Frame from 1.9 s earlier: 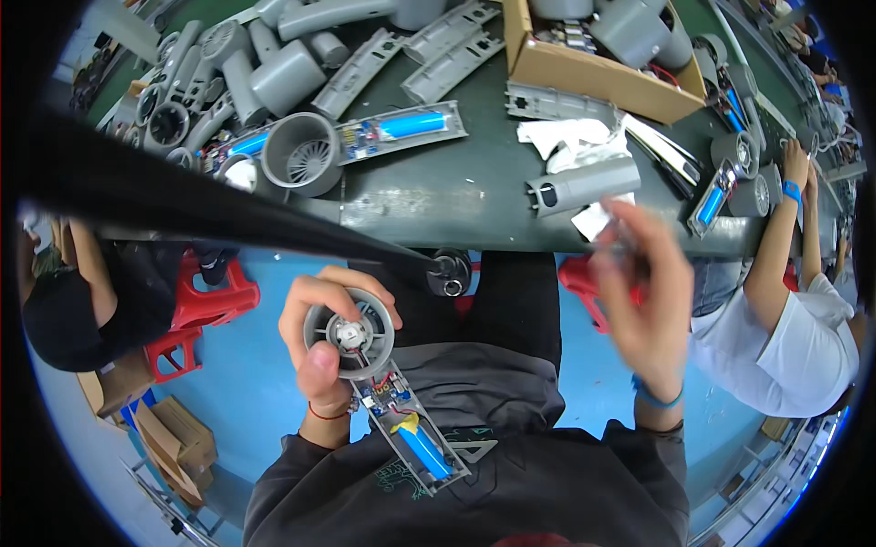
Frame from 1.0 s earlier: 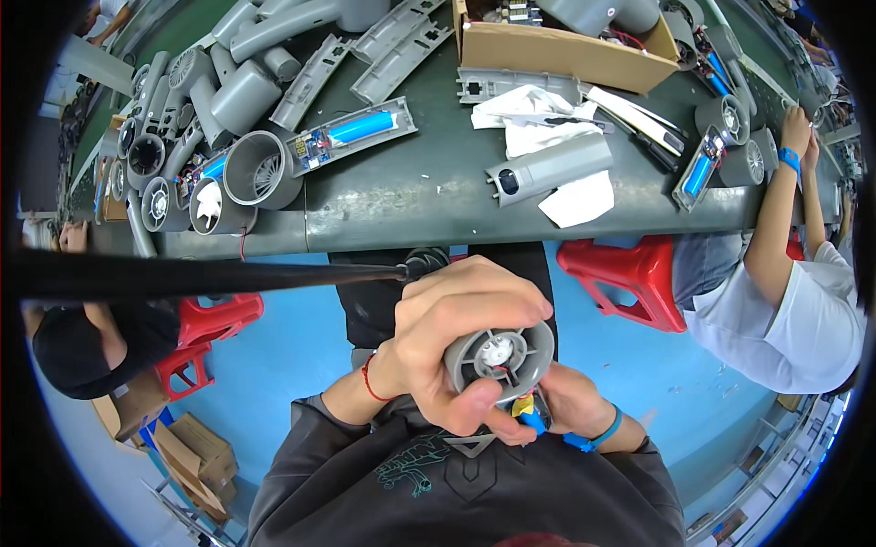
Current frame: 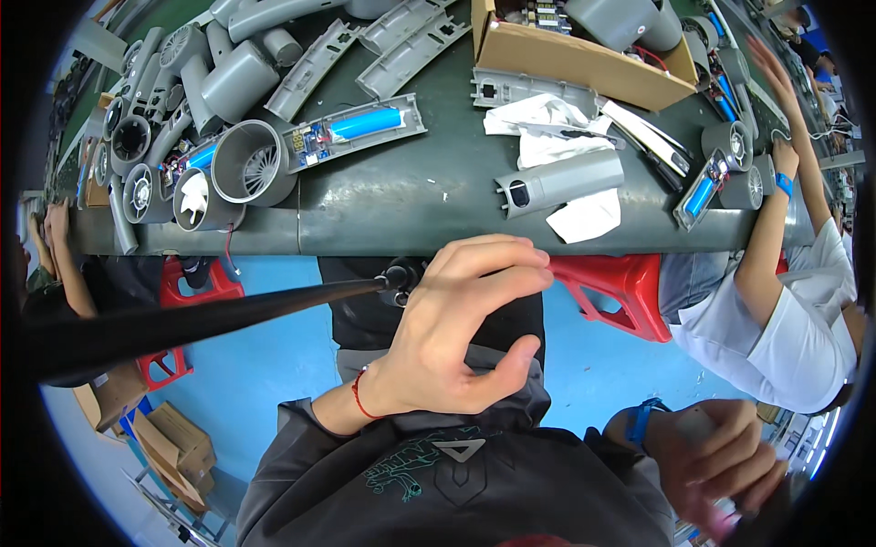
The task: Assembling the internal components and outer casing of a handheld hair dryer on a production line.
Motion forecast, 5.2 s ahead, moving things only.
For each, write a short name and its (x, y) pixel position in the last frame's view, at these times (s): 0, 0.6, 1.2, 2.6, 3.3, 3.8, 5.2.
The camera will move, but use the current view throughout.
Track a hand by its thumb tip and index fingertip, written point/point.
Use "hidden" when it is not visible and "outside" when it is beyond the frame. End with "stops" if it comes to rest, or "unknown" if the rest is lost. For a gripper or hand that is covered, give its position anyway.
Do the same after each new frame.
gray hair dryer assembly with open handle and blue battery: (746, 509) (743, 511) (604, 298) (570, 320) (566, 334) (562, 334) (319, 266)
black corded electric screwdriver: (401, 280) (401, 280) (401, 280) (401, 280) (401, 280) (401, 280) (489, 297)
left hand: (527, 341)/(542, 278) (525, 327)/(545, 285) (537, 339)/(558, 256) (549, 354)/(569, 260) (559, 343)/(552, 254) (552, 339)/(545, 257) (359, 312)/(314, 204)
right hand: (745, 498)/(744, 490) outside/(748, 511) (619, 339)/(561, 309) (590, 346)/(518, 323) (588, 371)/(527, 358) (582, 377)/(519, 373) (448, 311)/(462, 263)

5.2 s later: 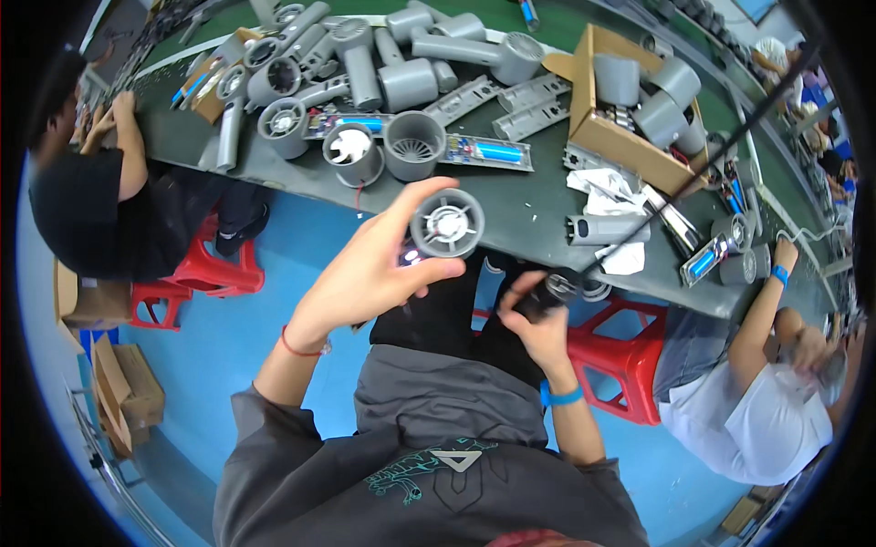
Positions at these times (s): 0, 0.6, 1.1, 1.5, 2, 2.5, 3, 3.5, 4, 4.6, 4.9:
gray hair dryer assembly with open handle and blue battery: (441, 230) (485, 212) (492, 207) (498, 207) (502, 204) (504, 203) stops
black corded electric screwdriver: (550, 294) (732, 203) (628, 96) (620, 106) (556, 100) (545, 104) (514, 109) (534, 93) (617, 97) (559, 100) (570, 78)
left hand: (462, 271)/(450, 186) (493, 253)/(483, 168) (501, 242)/(491, 163) (507, 244)/(496, 167) (508, 240)/(494, 167) (510, 240)/(492, 169) (508, 239)/(491, 174) (505, 236)/(489, 172) (510, 235)/(497, 169) stops
right hand: (502, 315)/(518, 284) (819, 257)/(748, 153) (739, 121)/(618, 57) (758, 114)/(663, 47) (674, 69)/(551, 40) (634, 81)/(548, 48) (563, 114)/(532, 73) (613, 39)/(535, 69) (766, 76)/(601, 19) (683, 54)/(543, 92) (723, 48)/(536, 41)

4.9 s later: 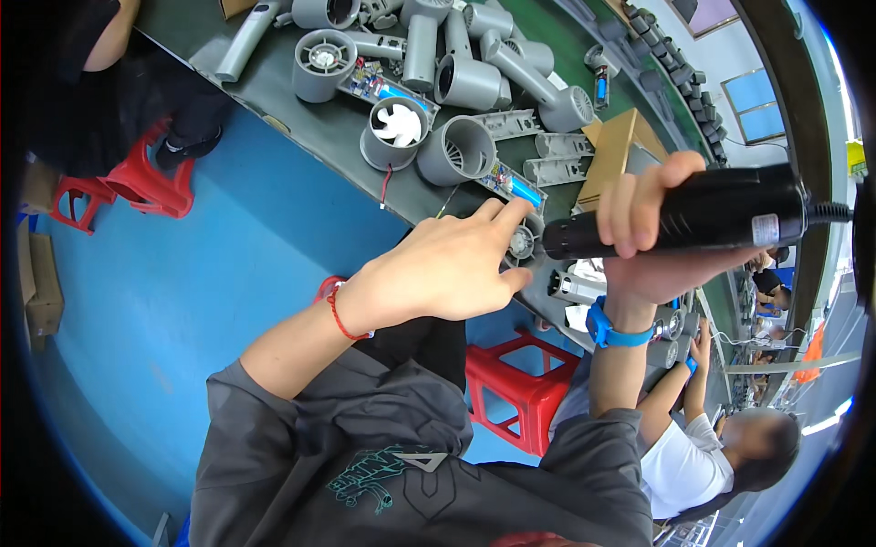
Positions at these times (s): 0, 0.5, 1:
gray hair dryer assembly with open handle and blue battery: (521, 242) (520, 247) (444, 266)
black corded electric screwdriver: (682, 216) (686, 348) (674, 354)
left hand: (519, 274)/(517, 206) (533, 276)/(515, 197) (438, 263)/(429, 198)
right hand: (772, 254)/(674, 171) (735, 365)/(726, 292) (709, 379)/(682, 299)

